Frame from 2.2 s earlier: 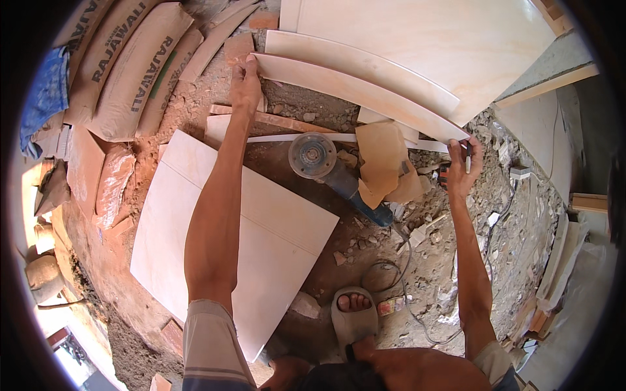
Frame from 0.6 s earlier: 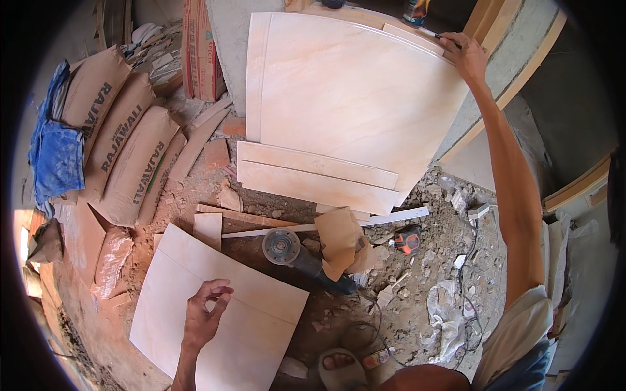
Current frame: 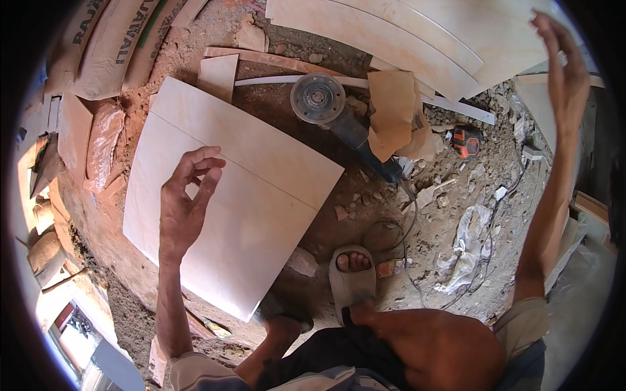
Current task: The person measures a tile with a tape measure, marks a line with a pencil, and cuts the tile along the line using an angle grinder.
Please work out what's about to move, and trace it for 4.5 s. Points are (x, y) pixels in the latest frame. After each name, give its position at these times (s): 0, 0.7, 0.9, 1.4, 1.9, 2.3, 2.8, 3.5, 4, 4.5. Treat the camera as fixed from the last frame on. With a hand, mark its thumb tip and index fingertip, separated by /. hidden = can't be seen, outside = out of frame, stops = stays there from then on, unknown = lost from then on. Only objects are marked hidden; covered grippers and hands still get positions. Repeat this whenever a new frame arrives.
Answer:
blue angle grinder: (344, 127) (350, 127) (377, 138) (275, 260) (229, 303) (181, 367) (225, 227) (149, 177) (153, 160) (151, 157)
left hand: (217, 167)/(217, 148) (237, 191)/(240, 180) (234, 201)/(241, 193) (278, 226)/(339, 200) (208, 268)/(291, 233) (150, 353)/(242, 305) (202, 274)/(206, 275) (210, 289)/(226, 294) (211, 294)/(218, 292) (212, 297)/(220, 297)
right hand: (541, 26)/(537, 12) (367, 158)/(379, 130) (387, 176)/(395, 153) (382, 283)/(307, 256) (352, 308)/(266, 291) outside/(218, 367) (279, 277)/(275, 237) (183, 209)/(190, 177) (176, 186)/(184, 158) (173, 181)/(181, 156)

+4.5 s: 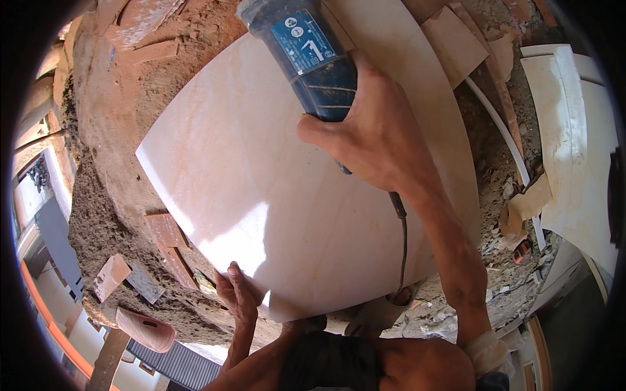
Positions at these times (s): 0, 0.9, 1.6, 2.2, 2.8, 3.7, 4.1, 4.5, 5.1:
blue angle grinder: (301, 47) (303, 45) (305, 44) (303, 39) (307, 46) (313, 53) (319, 57) (320, 66) (327, 73)
right hand: (310, 118)/(337, 81) (310, 115)/(337, 82) (311, 113)/(338, 79) (311, 113)/(337, 82) (315, 122)/(342, 92) (326, 133)/(348, 108) (329, 140)/(351, 113) (333, 146)/(356, 118) (338, 153)/(359, 123)

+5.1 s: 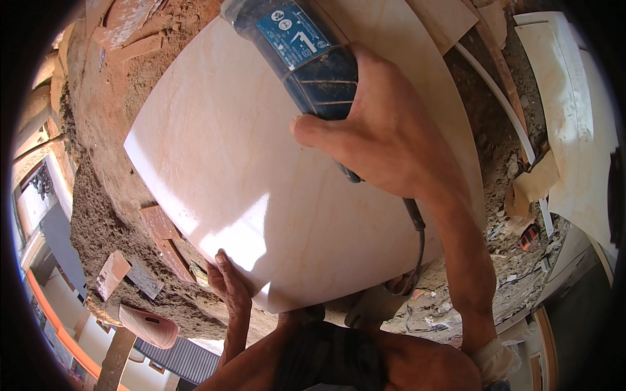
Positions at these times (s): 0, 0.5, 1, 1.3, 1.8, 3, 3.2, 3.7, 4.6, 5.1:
blue angle grinder: (293, 41) (300, 52) (307, 62) (310, 66) (318, 76) (338, 107) (343, 114) (352, 128) (370, 156) (378, 171)
left hand: (217, 255)/(227, 259) (217, 256)/(227, 256) (217, 255)/(224, 252) (217, 255)/(224, 249) (216, 255)/(224, 247) (214, 253)/(222, 245) (214, 252)/(223, 245) (214, 250)/(221, 244) (215, 248)/(220, 240) (213, 248)/(212, 237)
right hand: (310, 122)/(335, 91) (316, 137)/(341, 100) (322, 149)/(346, 109) (325, 154)/(349, 114) (331, 166)/(355, 124) (347, 201)/(369, 153) (351, 204)/(372, 155) (358, 216)/(381, 166) (372, 237)/(392, 190) (378, 249)/(398, 202)

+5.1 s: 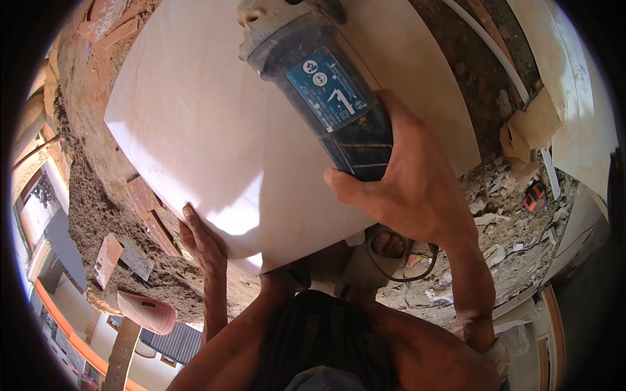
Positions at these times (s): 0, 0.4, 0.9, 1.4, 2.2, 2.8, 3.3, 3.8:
blue angle grinder: (324, 84) (336, 98) (350, 115) (360, 131) (373, 151) (383, 164) (390, 177) (394, 188)
right hand: (332, 173)/(358, 124) (344, 187)/(368, 137) (357, 201)/(376, 153) (366, 213)/(384, 162) (376, 227)/(393, 177) (385, 240)/(402, 193) (389, 249)/(405, 201) (394, 255)/(408, 207)

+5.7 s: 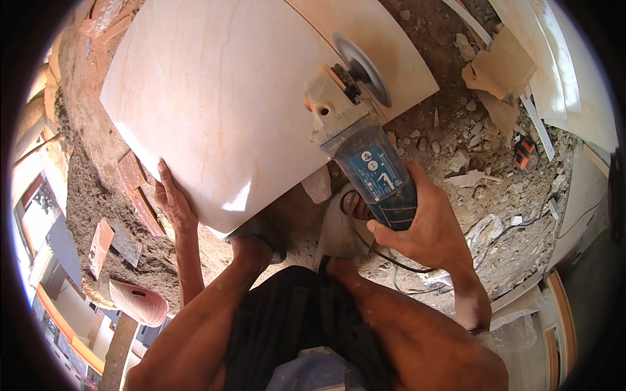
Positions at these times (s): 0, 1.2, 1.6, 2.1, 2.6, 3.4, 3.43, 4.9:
blue angle grinder: (369, 156) (380, 169) (386, 174) (396, 187) (363, 145) outside stops
left hand: (161, 164)/(173, 163) (162, 162)/(174, 158) (162, 161)/(178, 167) (165, 160)/(181, 170) (167, 159)/(185, 170) (173, 171)/(186, 193) (174, 170)/(186, 191) (173, 175)/(183, 188)
right hand: (372, 223)/(388, 178) (387, 237)/(400, 195) (391, 243)/(407, 203) (398, 253)/(412, 213) (367, 236)/(384, 177) (197, 7)/outside (198, 6)/outside (197, 11)/outside

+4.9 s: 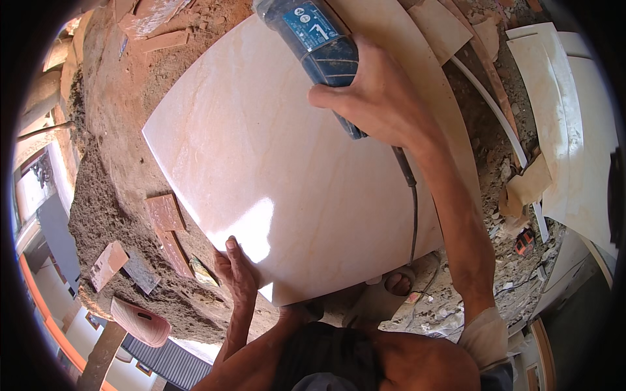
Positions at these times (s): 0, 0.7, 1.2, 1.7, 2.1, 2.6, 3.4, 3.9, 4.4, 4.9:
blue angle grinder: (309, 29) (310, 18) (303, 16) (305, 18) (310, 24) (298, 29) (315, 30) (328, 35) (322, 39) (325, 42)
right hand: (316, 98)/(340, 75) (318, 83)/(339, 68) (308, 80)/(333, 74) (311, 84)/(338, 85) (320, 91)/(342, 85) (316, 94)/(345, 98) (323, 99)/(355, 106) (333, 107)/(366, 117) (333, 108)/(365, 120) (335, 114)/(367, 122)

